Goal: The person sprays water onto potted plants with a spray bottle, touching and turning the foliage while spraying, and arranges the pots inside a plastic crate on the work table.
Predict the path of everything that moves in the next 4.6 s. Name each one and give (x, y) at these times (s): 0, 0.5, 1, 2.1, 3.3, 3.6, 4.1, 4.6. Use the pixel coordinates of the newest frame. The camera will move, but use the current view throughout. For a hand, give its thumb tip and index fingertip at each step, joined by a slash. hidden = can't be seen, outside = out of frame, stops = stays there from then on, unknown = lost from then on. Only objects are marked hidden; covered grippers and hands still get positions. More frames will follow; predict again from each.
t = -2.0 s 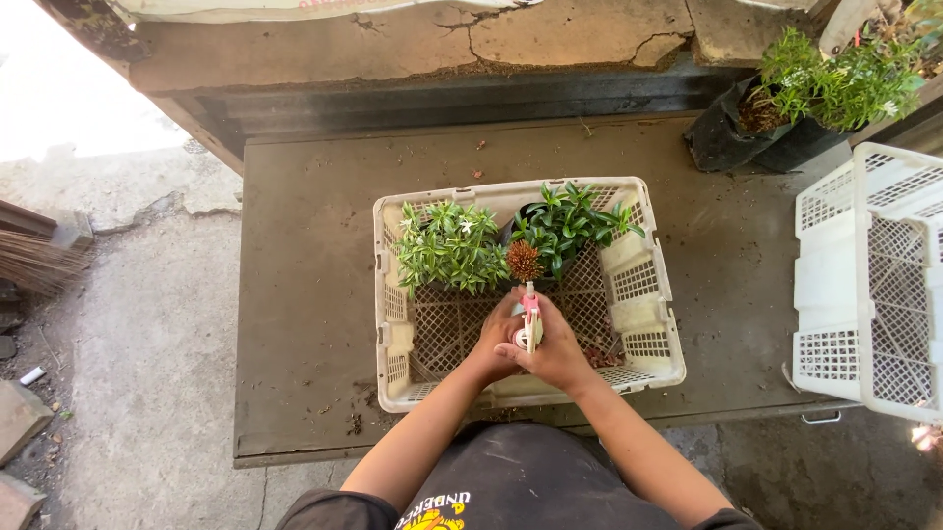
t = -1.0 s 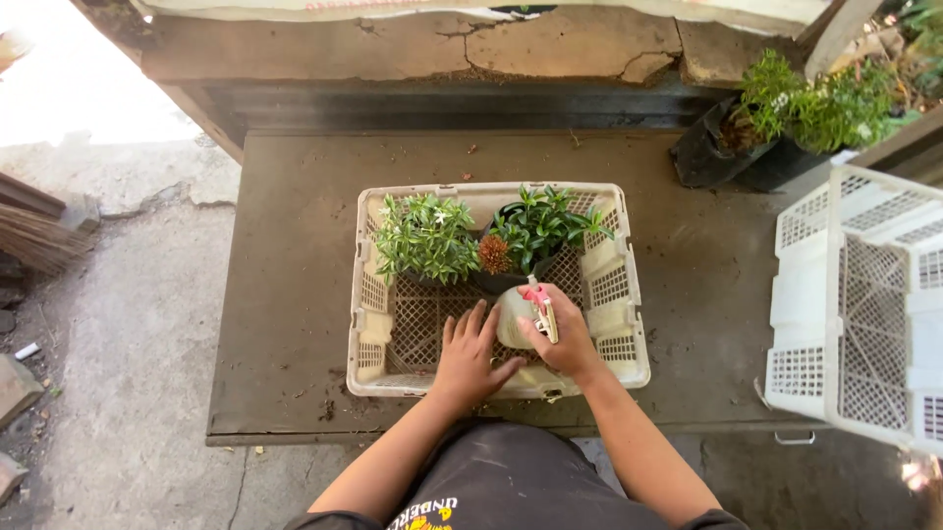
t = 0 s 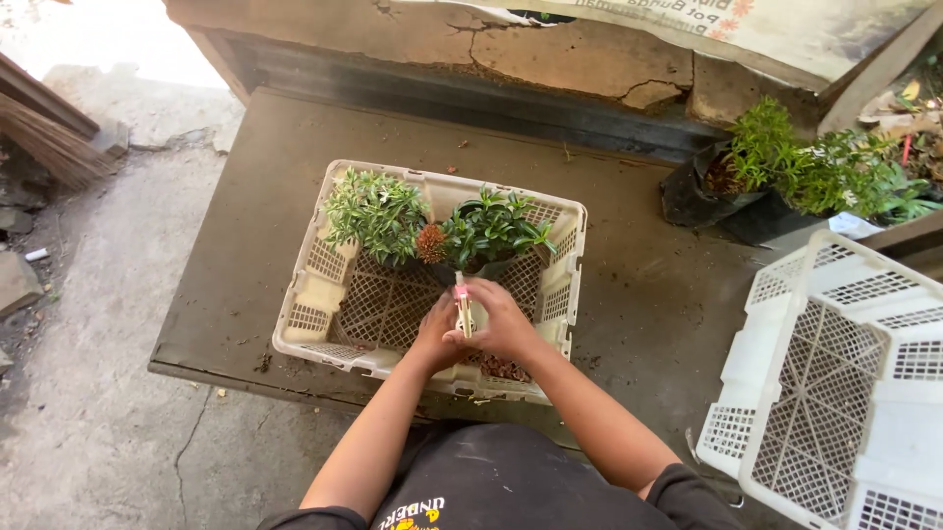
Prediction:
translucent spray bottle with pink and white trigger: (466, 315) (484, 312) (481, 349) (450, 316) (452, 321) (454, 321) (448, 322) (456, 327)
left hand: (478, 342)/(462, 288) (493, 345)/(465, 275) (490, 357)/(448, 261) (372, 271)/(358, 229) (372, 271)/(358, 224) stops
right hand: (448, 342)/(457, 289) (479, 309)/(475, 282) (452, 267)/(448, 276) (414, 280)/(433, 280) (419, 283)/(439, 276) (422, 284)/(441, 274) (417, 286)/(436, 271) (425, 291)/(441, 279)

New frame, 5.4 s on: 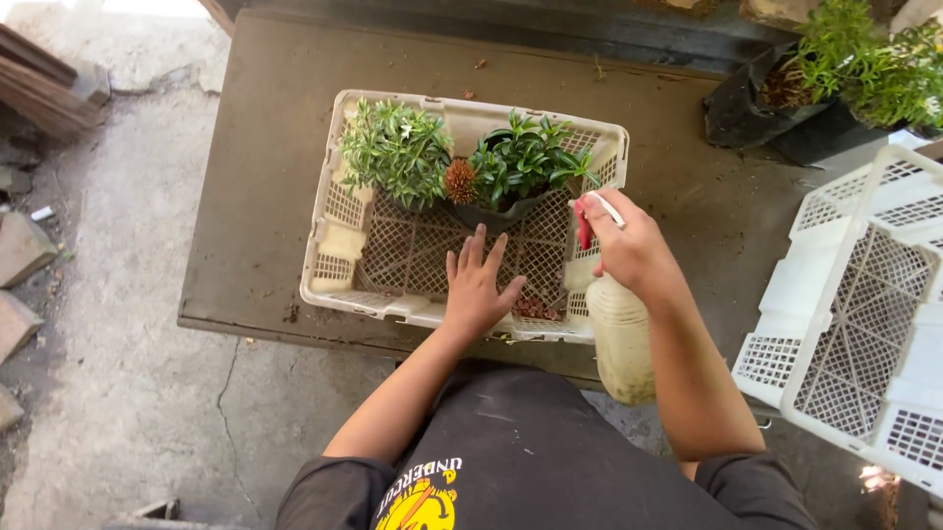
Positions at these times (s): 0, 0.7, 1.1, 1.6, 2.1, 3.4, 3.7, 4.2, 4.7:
translucent spray bottle with pink and white trigger: (616, 312) (625, 289) (624, 286) (627, 292) (635, 292) (631, 300) (632, 298) (634, 305) (633, 257)
left hand: (521, 281)/(502, 235) (517, 262)/(502, 213) (515, 260)/(501, 211) (514, 258)/(500, 208) (514, 255)/(498, 207) (513, 256)/(497, 208) (511, 256)/(498, 209) (513, 253)/(495, 209) (516, 248)/(506, 209)
right hand: (590, 197)/(578, 212) (582, 183)/(577, 202) (576, 185)/(569, 200) (576, 190)/(576, 213) (590, 190)/(579, 207) (575, 217)/(574, 221) (577, 223)/(572, 222) (580, 235)/(574, 234) (709, 221)/(694, 166)

